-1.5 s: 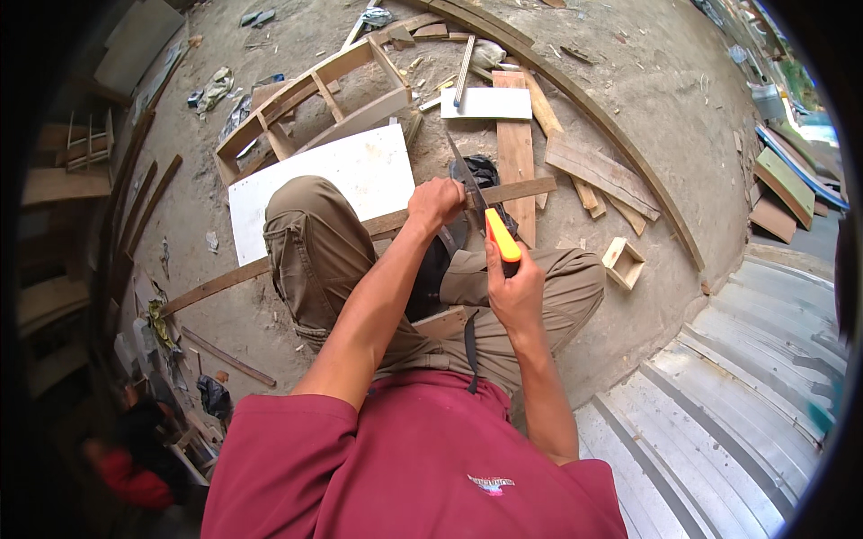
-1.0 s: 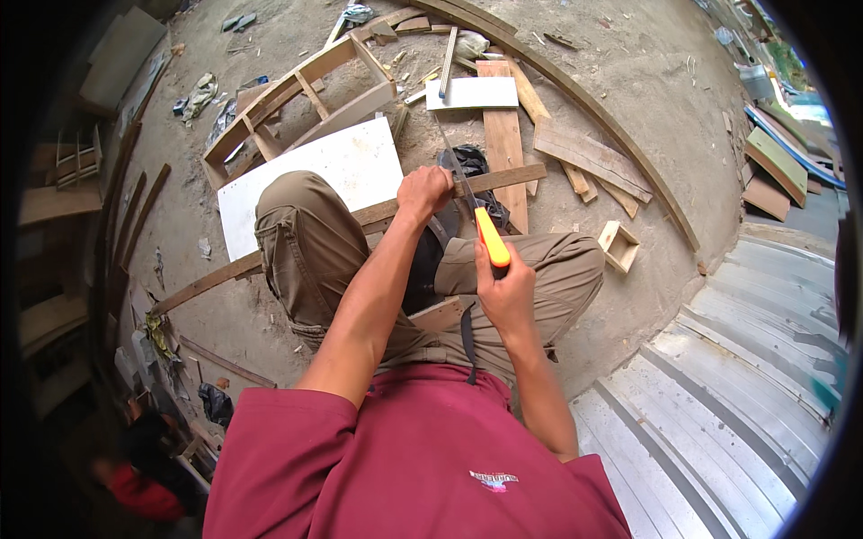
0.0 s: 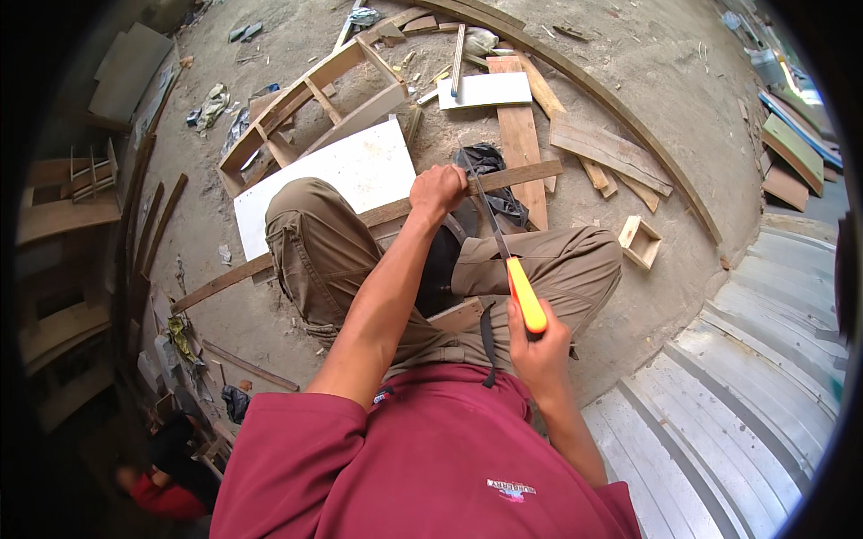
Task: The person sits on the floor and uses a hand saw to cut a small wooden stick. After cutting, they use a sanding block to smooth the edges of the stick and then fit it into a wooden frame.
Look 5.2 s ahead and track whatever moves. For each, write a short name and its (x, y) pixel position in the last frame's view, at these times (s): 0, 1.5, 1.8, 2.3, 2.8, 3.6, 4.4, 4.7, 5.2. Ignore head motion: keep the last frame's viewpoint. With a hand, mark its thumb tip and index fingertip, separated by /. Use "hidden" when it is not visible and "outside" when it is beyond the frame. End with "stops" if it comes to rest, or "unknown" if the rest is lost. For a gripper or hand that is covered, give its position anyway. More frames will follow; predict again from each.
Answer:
hand saw with orange-yellow handle: (503, 248) (509, 264) (504, 257) (518, 276) (509, 253) (505, 259) (487, 193) (492, 210) (497, 166)
right hand: (509, 305)/(517, 311) (512, 302)/(519, 313) (504, 318)/(515, 326) (516, 324)/(525, 330) (515, 307)/(520, 318) (512, 323)/(518, 323) (484, 233)/(495, 245) (494, 253)/(502, 265) (498, 234)/(502, 225)

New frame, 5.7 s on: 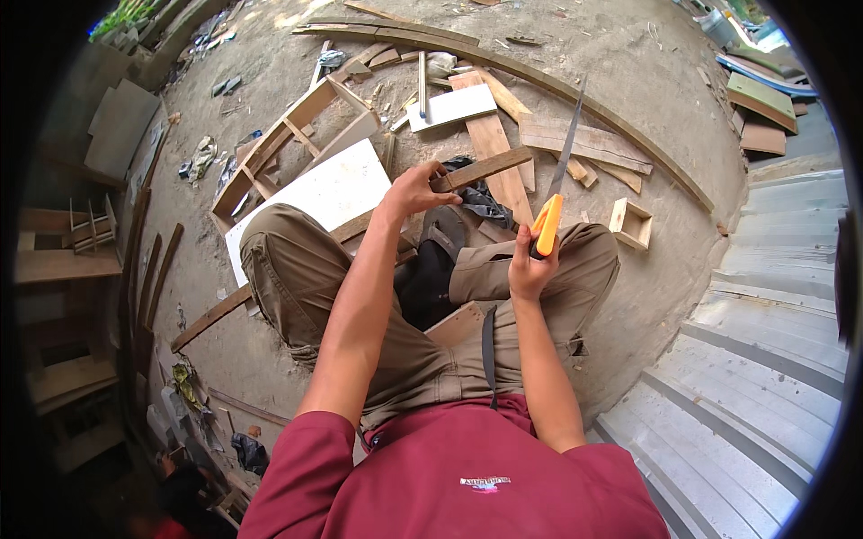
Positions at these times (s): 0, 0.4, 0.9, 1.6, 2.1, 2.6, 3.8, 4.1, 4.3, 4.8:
hand saw with orange-yellow handle: (558, 181) (562, 173) (548, 164) (537, 145) (550, 167) (543, 154) (473, 240) (476, 244) (475, 247) (471, 241)
long brown wooden stick: (355, 226) (338, 241) (334, 241) (327, 236) (334, 237) (341, 242) (374, 234) stops
left hand: (456, 193)/(440, 180) (438, 216)/(430, 192) (438, 217)/(429, 192) (427, 205)/(414, 182) (442, 219)/(418, 204) (434, 218)/(422, 204) (434, 213)/(428, 208) stops
right hand: (525, 228)/(531, 235) (529, 187)/(541, 195) (540, 165)/(549, 170) (536, 145)/(546, 149) (536, 150)/(543, 164) (531, 150)/(536, 161) (492, 307)/(505, 313) (493, 311)/(507, 317) (494, 317)/(508, 324) (484, 297)/(494, 301)

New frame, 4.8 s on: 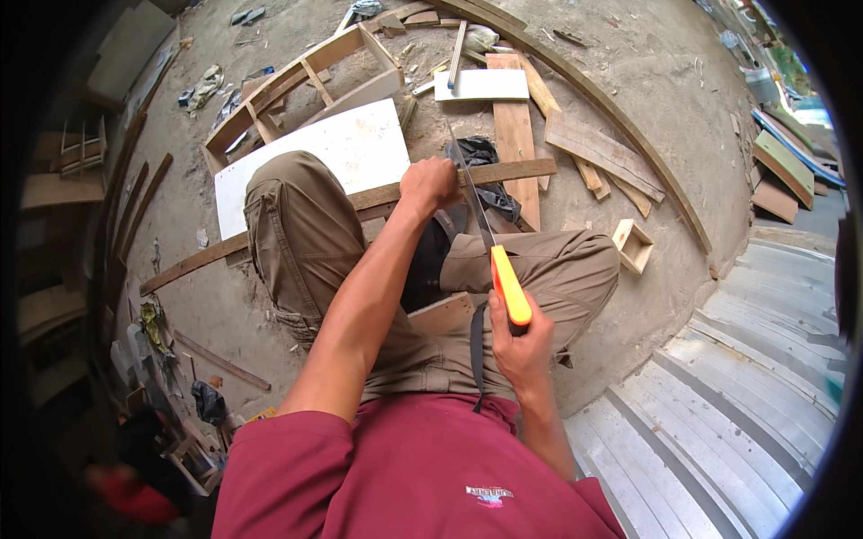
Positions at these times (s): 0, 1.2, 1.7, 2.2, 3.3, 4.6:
hand saw with orange-yellow handle: (488, 236) (484, 205) (483, 207) (480, 216) (503, 267) (496, 265)
right hand: (490, 298)/(499, 303) (488, 254)/(491, 265) (483, 260)/(486, 270) (477, 268)/(481, 273) (513, 331)/(513, 328) (501, 334)/(503, 330)

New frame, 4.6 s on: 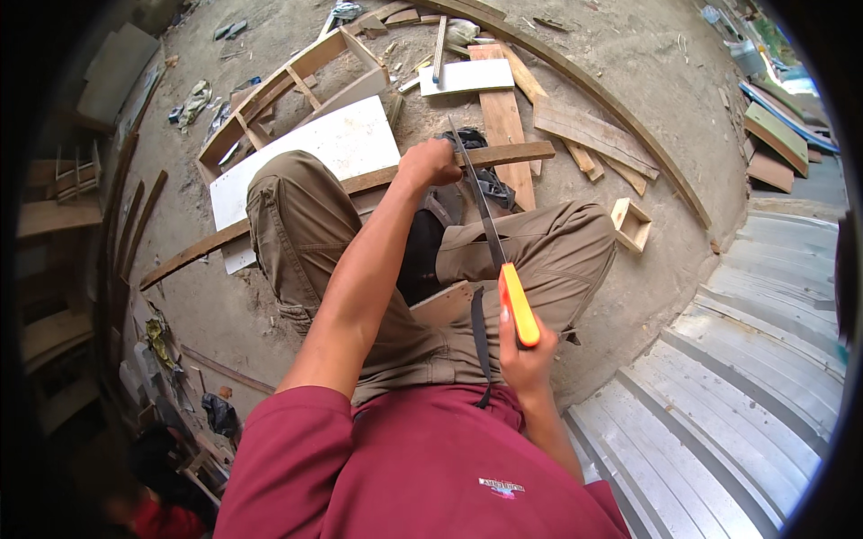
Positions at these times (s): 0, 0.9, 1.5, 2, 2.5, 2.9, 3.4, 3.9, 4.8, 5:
hand saw with orange-yellow handle: (495, 248) (494, 243) (501, 255) (493, 224) (491, 200) (498, 252) (492, 222) (495, 220) (497, 260) (475, 170)
right hand: (504, 316)/(506, 313) (503, 306)/(503, 302) (510, 312)/(509, 313) (499, 285)/(499, 285) (498, 251)/(498, 257) (504, 296)/(502, 297) (503, 280)/(502, 284) (504, 284)/(503, 286) (506, 324)/(505, 319) (475, 224)/(479, 232)

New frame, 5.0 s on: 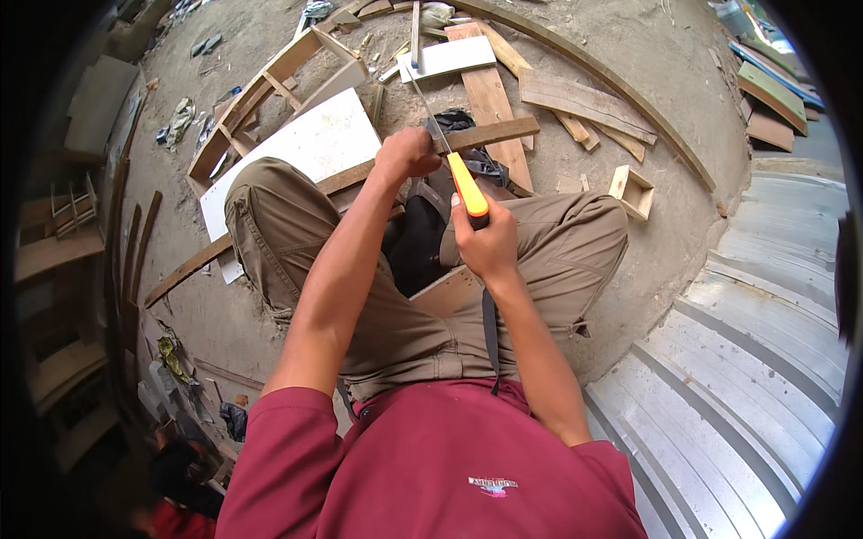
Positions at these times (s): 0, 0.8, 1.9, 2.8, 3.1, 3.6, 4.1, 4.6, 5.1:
hand saw with orange-yellow handle: (448, 151) (522, 100) (559, 97) (538, 61) (596, 101) (449, 174) (442, 210) (438, 199) (448, 185)
long brown wooden stick: (347, 178) (342, 180) (299, 187) (298, 193) (312, 189) (319, 188) (319, 192) (318, 185) (329, 193)
left hand: (429, 163)/(419, 159) (422, 159)/(413, 153) (410, 147)/(400, 119) (403, 154)/(389, 143) (419, 153)/(399, 135) (413, 149)/(401, 142) (414, 153)/(399, 147) (412, 167)/(399, 154) (418, 162)/(407, 156)
right hand: (455, 206)/(462, 214) (516, 190)/(517, 181) (544, 66)/(545, 76) (536, 69)/(531, 73) (569, 132)/(566, 136) (464, 239)/(463, 234) (452, 271)/(455, 276) (452, 260)/(458, 271) (469, 249)/(475, 262)

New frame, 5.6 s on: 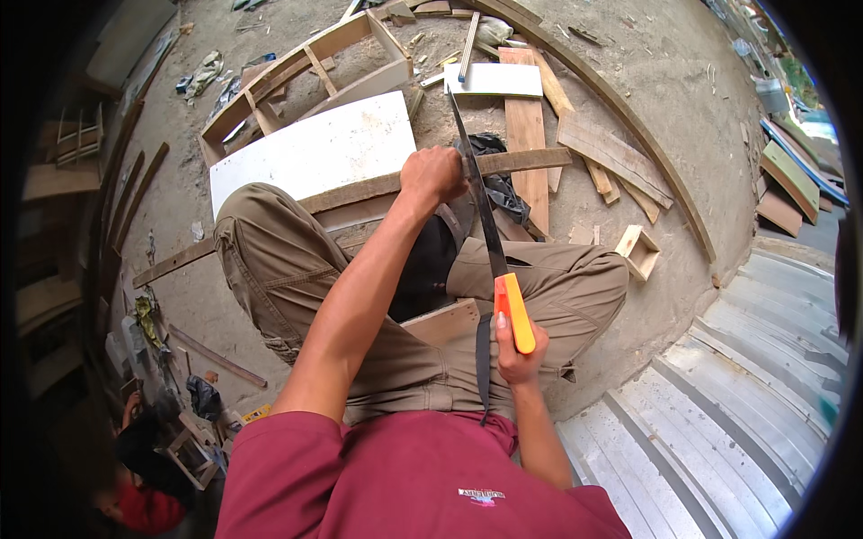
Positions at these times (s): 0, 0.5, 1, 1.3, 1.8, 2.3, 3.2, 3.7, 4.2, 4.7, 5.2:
hand saw with orange-yellow handle: (492, 243) (496, 229) (499, 253) (498, 229) (498, 273) (494, 258) (493, 207) (491, 193) (489, 210) (495, 274) (497, 291)
right hand: (498, 320)/(498, 321) (501, 301)/(500, 305) (506, 326)/(506, 331) (502, 301)/(501, 305) (503, 336)/(500, 337) (496, 330)/(496, 345) (493, 270)/(492, 283) (487, 263)/(488, 281) (487, 277)/(487, 289) (493, 343)/(492, 344) (496, 343)/(495, 347)

